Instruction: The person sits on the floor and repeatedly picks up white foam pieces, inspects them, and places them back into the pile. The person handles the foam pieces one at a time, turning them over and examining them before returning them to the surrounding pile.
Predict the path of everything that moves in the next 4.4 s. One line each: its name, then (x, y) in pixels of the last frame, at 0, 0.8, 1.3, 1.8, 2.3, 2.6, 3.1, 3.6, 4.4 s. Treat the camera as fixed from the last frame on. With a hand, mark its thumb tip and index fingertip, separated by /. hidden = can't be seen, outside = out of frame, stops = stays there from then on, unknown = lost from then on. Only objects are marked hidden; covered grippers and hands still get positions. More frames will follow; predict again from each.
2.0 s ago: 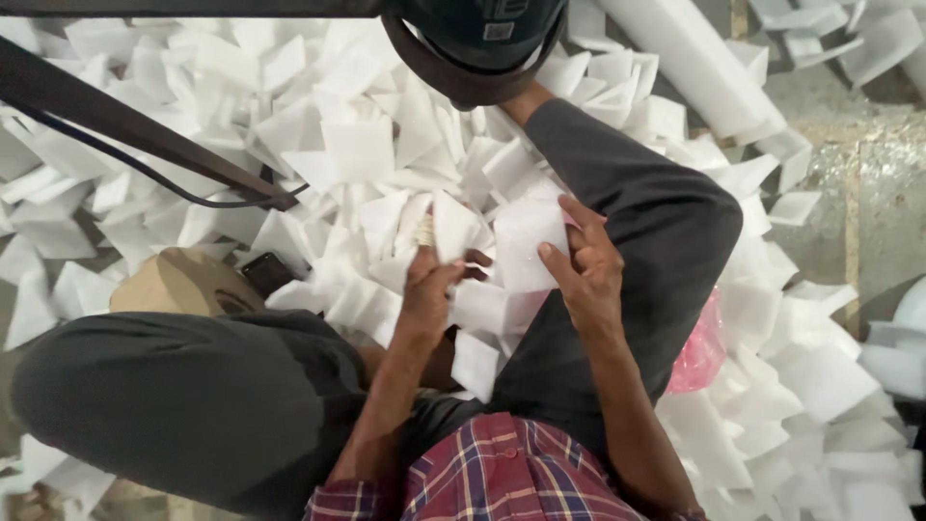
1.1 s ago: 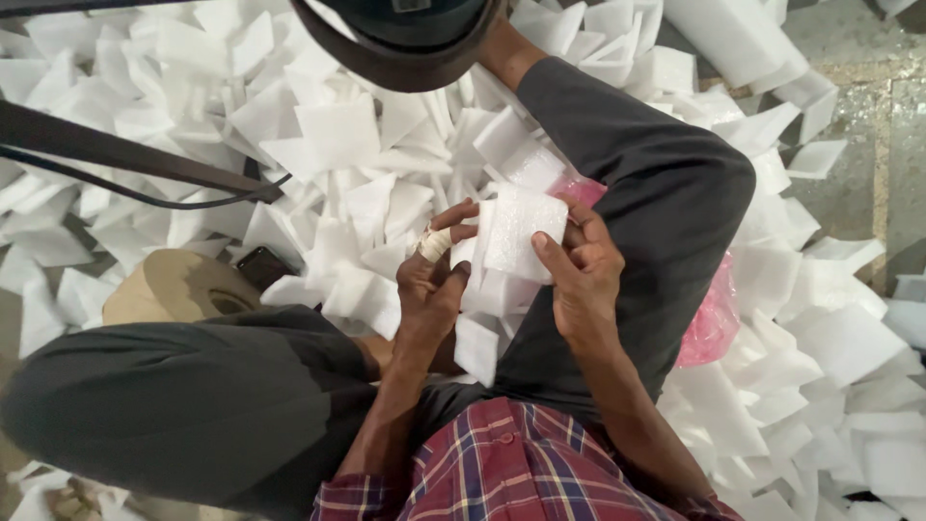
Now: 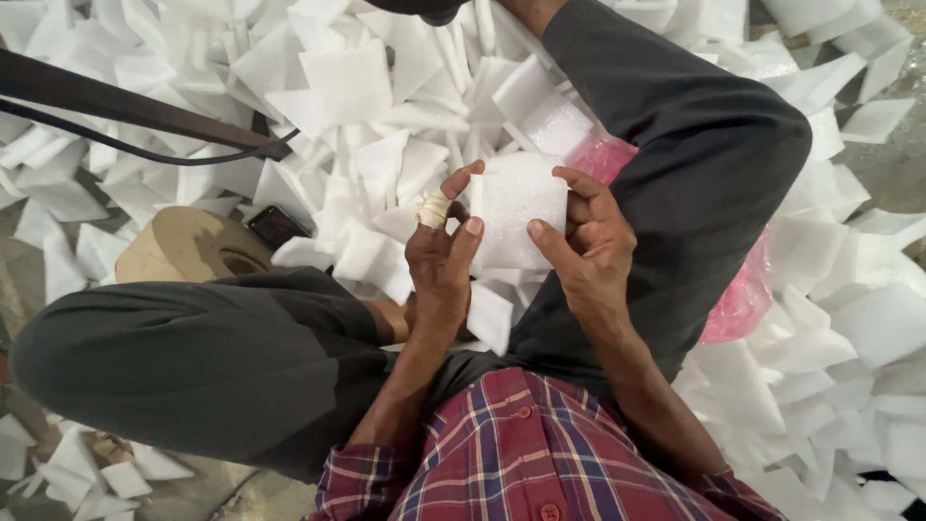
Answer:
folded square white foam piece: (521, 220) (519, 213) (512, 212) (501, 72) (497, 182) (514, 231) (518, 239) (518, 241) (526, 237)
flat white foam end piece: (476, 214) (475, 209) (462, 216) (441, 93) hidden hidden hidden (477, 242) (478, 236)
left hand: (480, 225)/(468, 176) (475, 231)/(466, 182) (383, 248)/(452, 166) (325, 127)/(398, 56) (482, 202)/(443, 150) (498, 248)/(463, 197) (474, 239)/(469, 197) (427, 275)/(456, 188) (414, 286)/(460, 188)
right hand: (533, 225)/(558, 171) (527, 227)/(551, 174) (524, 215)/(544, 157) (508, 70)/outside (495, 201)/(516, 156) (519, 236)/(526, 198) (516, 238)/(522, 199) (527, 243)/(526, 196) (545, 236)/(542, 184)

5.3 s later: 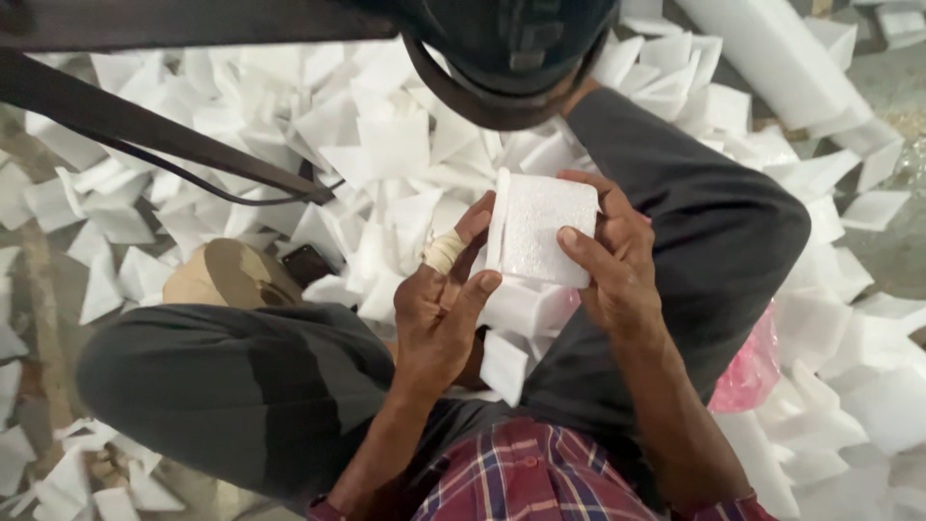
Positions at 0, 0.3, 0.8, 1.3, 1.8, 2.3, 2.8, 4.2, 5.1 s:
folded square white foam piece: (548, 229) (543, 156) (558, 220) (566, 271) (556, 284) (517, 325) (521, 307) (528, 270) (511, 172)
flat white foam end piece: (498, 221) (504, 213) (514, 201) (530, 255) hidden hidden hidden (484, 256) (458, 181)
left hand: (499, 273)/(485, 213) (487, 186)/(471, 134) (522, 250)/(508, 207) (529, 288)/(527, 266) (524, 294)/(520, 290) (481, 308)/(479, 293) (477, 310)/(471, 294) (491, 292)/(474, 234) (387, 181)/(452, 155)
right hand: (563, 232)/(563, 178) (560, 147)/(567, 89) (565, 227)/(572, 179) (568, 276)/(569, 238) (554, 289)/(555, 249) (526, 321)/(527, 283) (519, 337)/(533, 295) (533, 262)/(545, 224) (515, 137)/(525, 71)

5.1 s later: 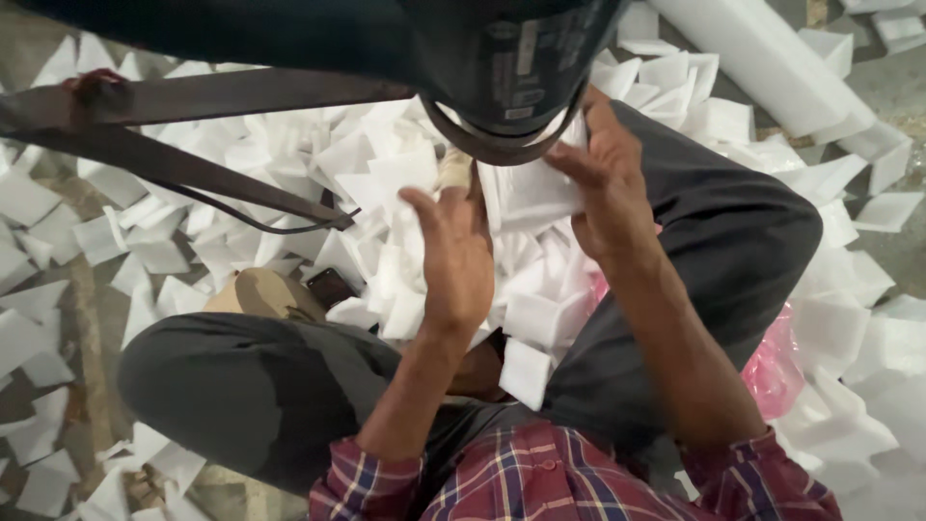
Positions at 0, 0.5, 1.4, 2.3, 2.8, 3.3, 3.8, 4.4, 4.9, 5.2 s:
folded square white foam piece: (538, 185) (532, 263) (535, 279) (522, 207) (509, 274) (535, 258) (542, 249) (548, 253) (553, 258) (554, 231)
flat white foam end piece: (489, 195) hidden hidden (478, 215) (456, 262) (493, 267) (498, 262) (504, 265) (508, 269) (508, 241)
left hand: (425, 198)/(482, 173) (546, 301)/(487, 231) (535, 310)/(492, 248) (456, 255)/(460, 222) (480, 272)/(475, 259) (508, 290)/(483, 232) (511, 301)/(483, 236) (511, 308)/(490, 225) (468, 286)/(486, 223) (429, 263)/(479, 192)
right hand: (542, 153)/(547, 95) (531, 248)/(534, 218) (551, 277)/(542, 249) (551, 273)/(530, 260) (589, 282)/(593, 242) (584, 269)/(557, 272) (560, 280)/(554, 257) (550, 289)/(556, 262) (541, 287)/(553, 250) (540, 258)/(555, 219)

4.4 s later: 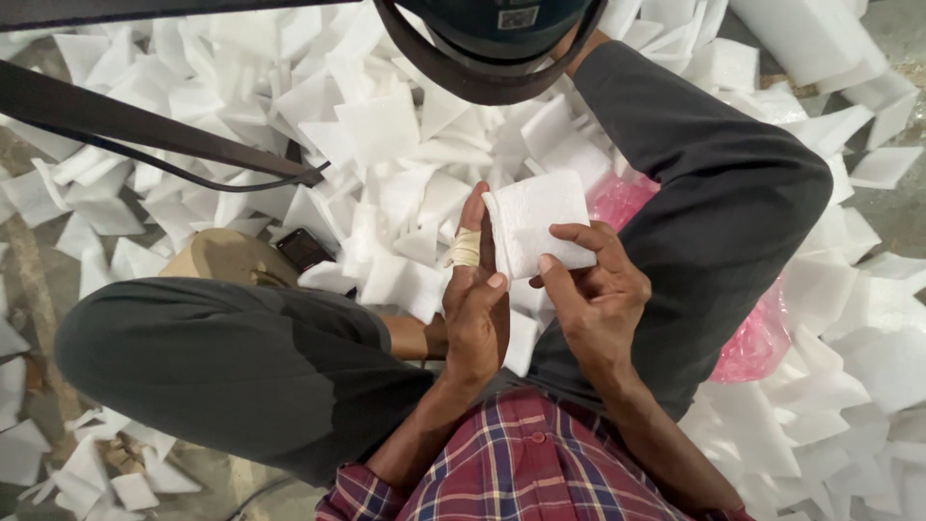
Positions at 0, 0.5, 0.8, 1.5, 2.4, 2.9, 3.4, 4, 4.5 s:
folded square white foam piece: (544, 223) (550, 229) (553, 199) (536, 194) (537, 242) (563, 246) (565, 247) (538, 244) (506, 141)
flat white foam end piece: (496, 236) (500, 240) (500, 210) hidden hidden (514, 246) (526, 230) (503, 233) (448, 123)
left hand: (503, 284)/(481, 191) (456, 261)/(476, 189) (411, 236)/(469, 154) (462, 221)/(479, 159) (471, 295)/(481, 216) (478, 325)/(498, 227) (522, 294)/(511, 209) (465, 235)/(478, 209) (488, 207)/(443, 126)
right hand: (546, 262)/(553, 233) (535, 261)/(549, 220) (536, 230)/(553, 185) (506, 204)/(518, 159) (513, 267)/(520, 226) (563, 294)/(581, 227) (569, 269)/(574, 222) (568, 216)/(591, 239) (557, 89)/(574, 116)

